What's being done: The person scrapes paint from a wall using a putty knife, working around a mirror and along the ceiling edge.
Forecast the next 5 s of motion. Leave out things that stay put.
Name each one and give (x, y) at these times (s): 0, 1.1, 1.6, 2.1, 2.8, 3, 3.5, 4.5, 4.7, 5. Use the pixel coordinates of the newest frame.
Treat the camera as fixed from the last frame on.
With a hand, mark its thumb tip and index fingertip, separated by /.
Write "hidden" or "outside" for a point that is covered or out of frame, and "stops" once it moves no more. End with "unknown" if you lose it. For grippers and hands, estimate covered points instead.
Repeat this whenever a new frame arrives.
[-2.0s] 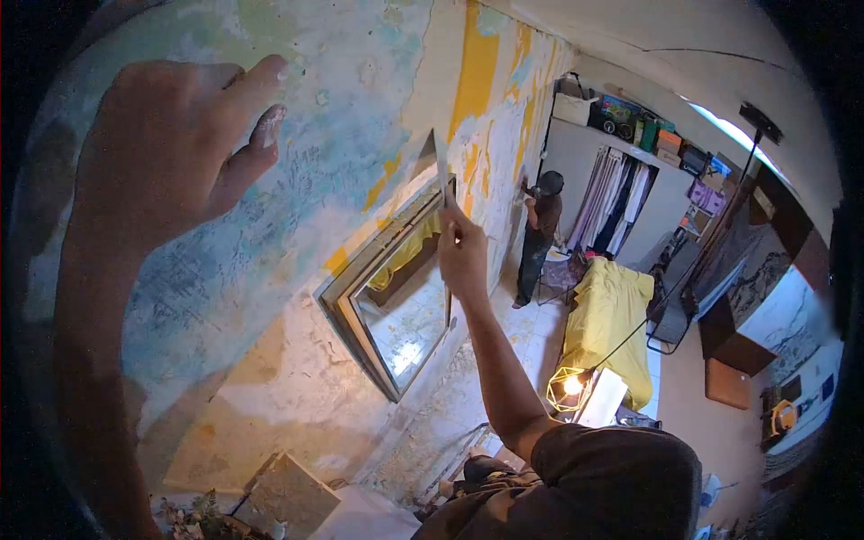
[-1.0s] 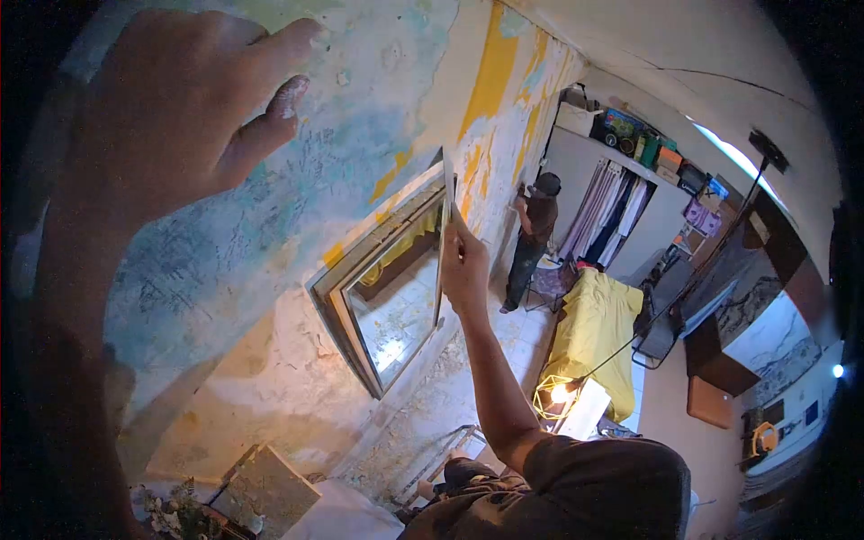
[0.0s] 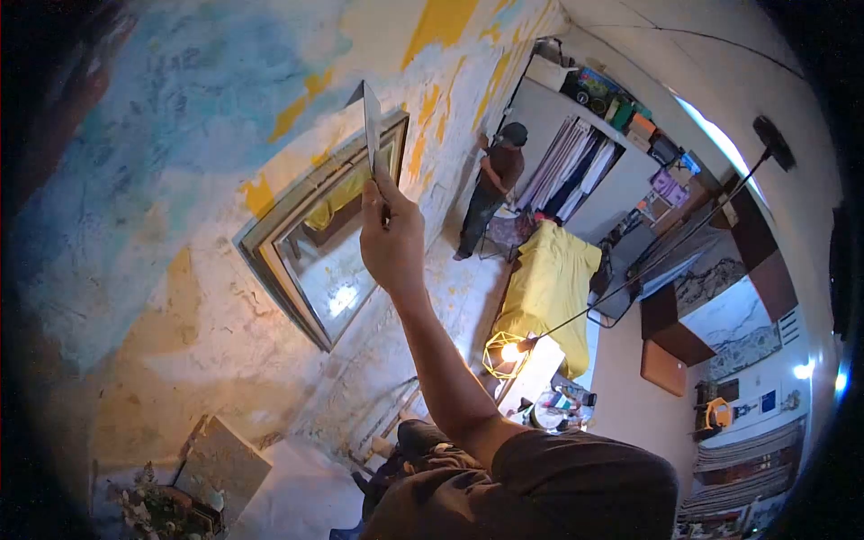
metal putty knife with dark handle: (375, 151) (412, 122) (422, 99) (435, 90) (445, 98) (447, 89) (443, 95) (439, 98) (442, 88) (439, 95)
left hand: (196, 62)/(225, 1) outside outside outside (253, 1)/outside (255, 0)/outside outside outside (254, 6)/outside (257, 0)/outside
right hand: (369, 186)/(374, 165) (418, 152)/(424, 124) (422, 138)/(431, 106) (436, 118)/(441, 100) (446, 122)/(452, 106) (446, 114)/(451, 100) (445, 118)/(448, 103) (437, 120)/(446, 101) (438, 114)/(449, 93) (435, 120)/(444, 100)

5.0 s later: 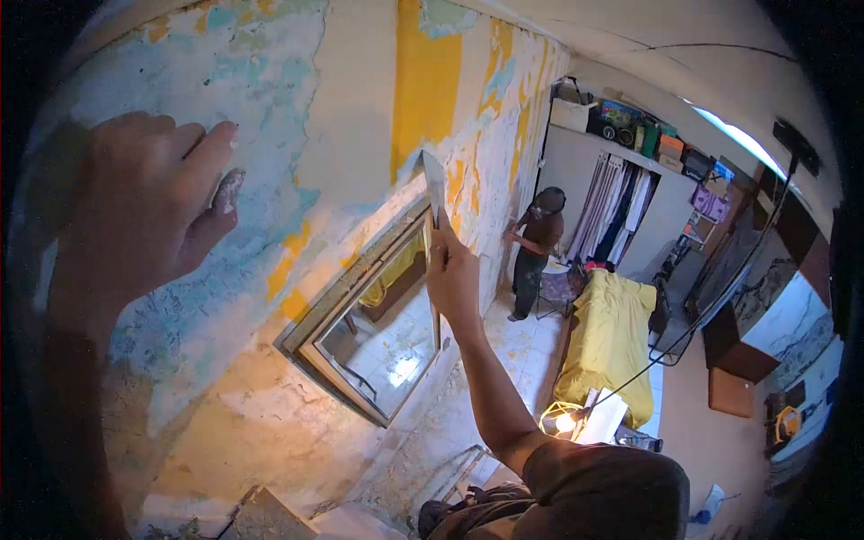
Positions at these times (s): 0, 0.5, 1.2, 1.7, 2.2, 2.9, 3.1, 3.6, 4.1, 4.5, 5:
metal putty knife with dark handle: (437, 204) (444, 179) (436, 196) (441, 191) (445, 186) (439, 197) (451, 171) (426, 231) (403, 241) (401, 244) (400, 258)
right hand: (436, 233)/(444, 207) (441, 216)/(445, 195) (440, 236)/(440, 207) (437, 227)/(442, 203) (445, 221)/(448, 195) (444, 230)/(447, 204) (449, 211)/(451, 187) (435, 278)/(437, 240) (413, 291)/(415, 240) (407, 294)/(412, 240) (410, 312)/(413, 260)

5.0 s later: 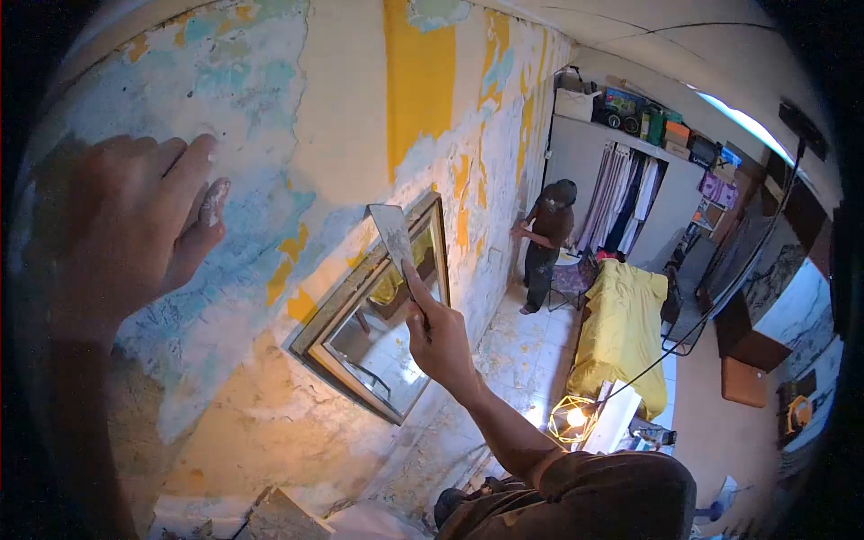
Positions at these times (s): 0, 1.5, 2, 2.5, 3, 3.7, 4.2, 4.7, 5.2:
metal putty knife with dark handle: (401, 256) (393, 265) (395, 266) (390, 264) (384, 274) (385, 275) (393, 262) stops
right hand: (413, 311)/(414, 259) (399, 325)/(401, 270) (402, 320)/(402, 272) (398, 320)/(397, 270) (388, 323)/(395, 271) (393, 332)/(399, 279) (399, 316)/(406, 267) stops

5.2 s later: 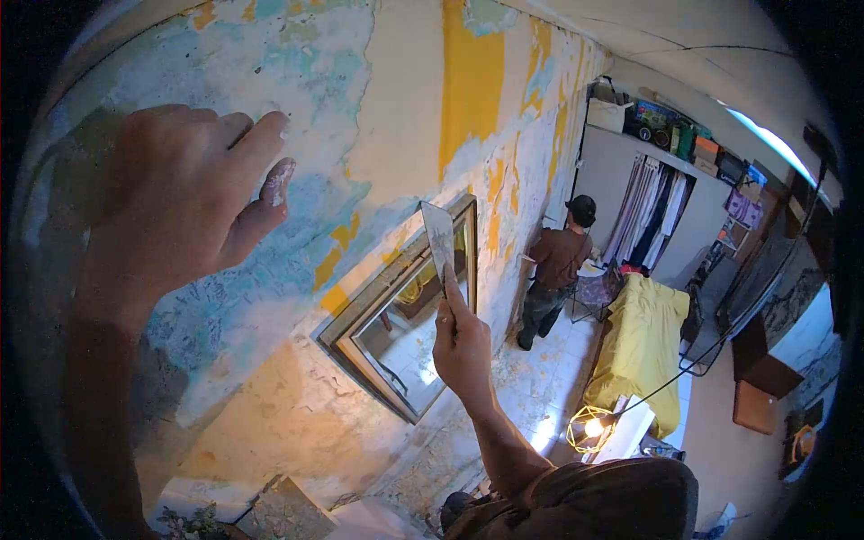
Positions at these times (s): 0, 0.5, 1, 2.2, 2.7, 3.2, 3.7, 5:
metal putty knife with dark handle: (443, 258) (441, 257) (437, 256) (434, 257) (436, 258) (434, 245) (445, 267) (426, 286)
left hand: (264, 182)/(270, 123) (263, 179)/(268, 126) (266, 181)/(267, 131) (262, 187)/(260, 137) (259, 196)/(267, 133) (261, 186)/(259, 140) (263, 190)/(263, 139) (258, 186)/(257, 135)
right hand: (445, 307)/(451, 265) (444, 309)/(449, 263) (437, 311)/(448, 263) (437, 307)/(446, 262) (435, 314)/(448, 260) (430, 301)/(448, 249) (448, 304)/(448, 289) (429, 300)/(422, 320)

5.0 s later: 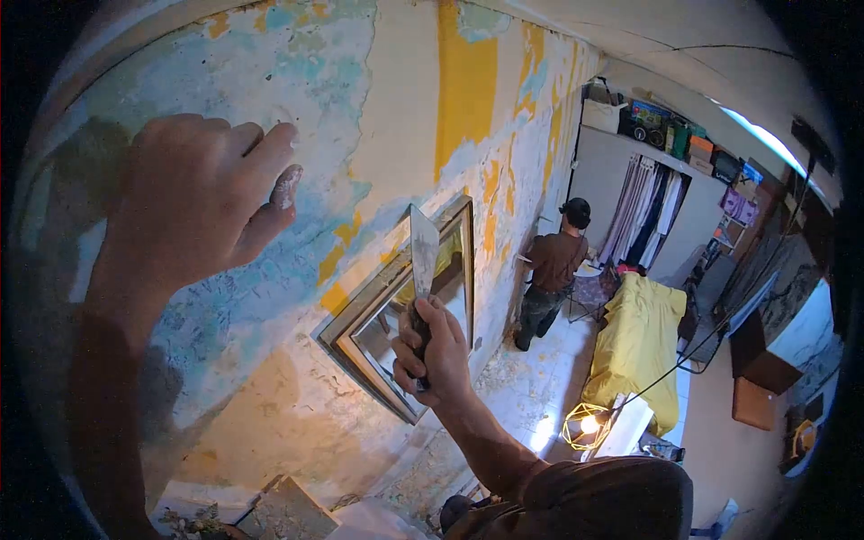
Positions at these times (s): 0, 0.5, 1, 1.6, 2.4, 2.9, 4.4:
metal putty knife with dark handle: (423, 279) (425, 273) (438, 254) (429, 268) (424, 282) (443, 250) (434, 266)
right hand: (426, 293)/(420, 311) (424, 290)/(418, 305) (437, 271)/(429, 294) (429, 290)/(425, 306) (431, 293)/(430, 317) (443, 262)/(436, 284) (432, 288)/(430, 304)

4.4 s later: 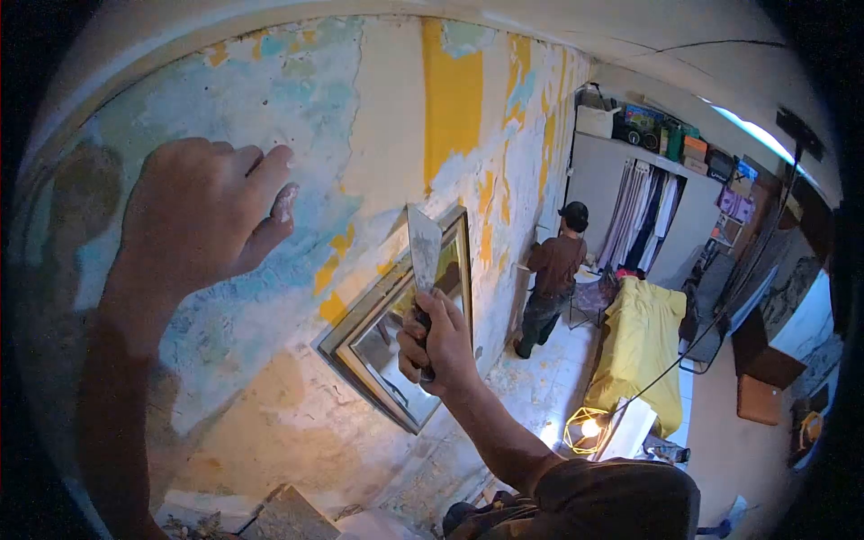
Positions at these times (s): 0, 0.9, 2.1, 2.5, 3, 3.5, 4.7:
metal putty knife with dark handle: (424, 274) (427, 280) (460, 272) (434, 278) (420, 280) (430, 274) (420, 280)
left hand: (272, 202)/(270, 158) (261, 197)/(263, 153) (258, 191)/(260, 151) (264, 198)/(264, 158) stops
right hand: (423, 294)/(422, 310) (422, 302)/(420, 316) (451, 288)/(451, 299) (432, 293)/(430, 301) (417, 295)/(411, 305) (429, 292)/(425, 302) (419, 294)/(417, 308)

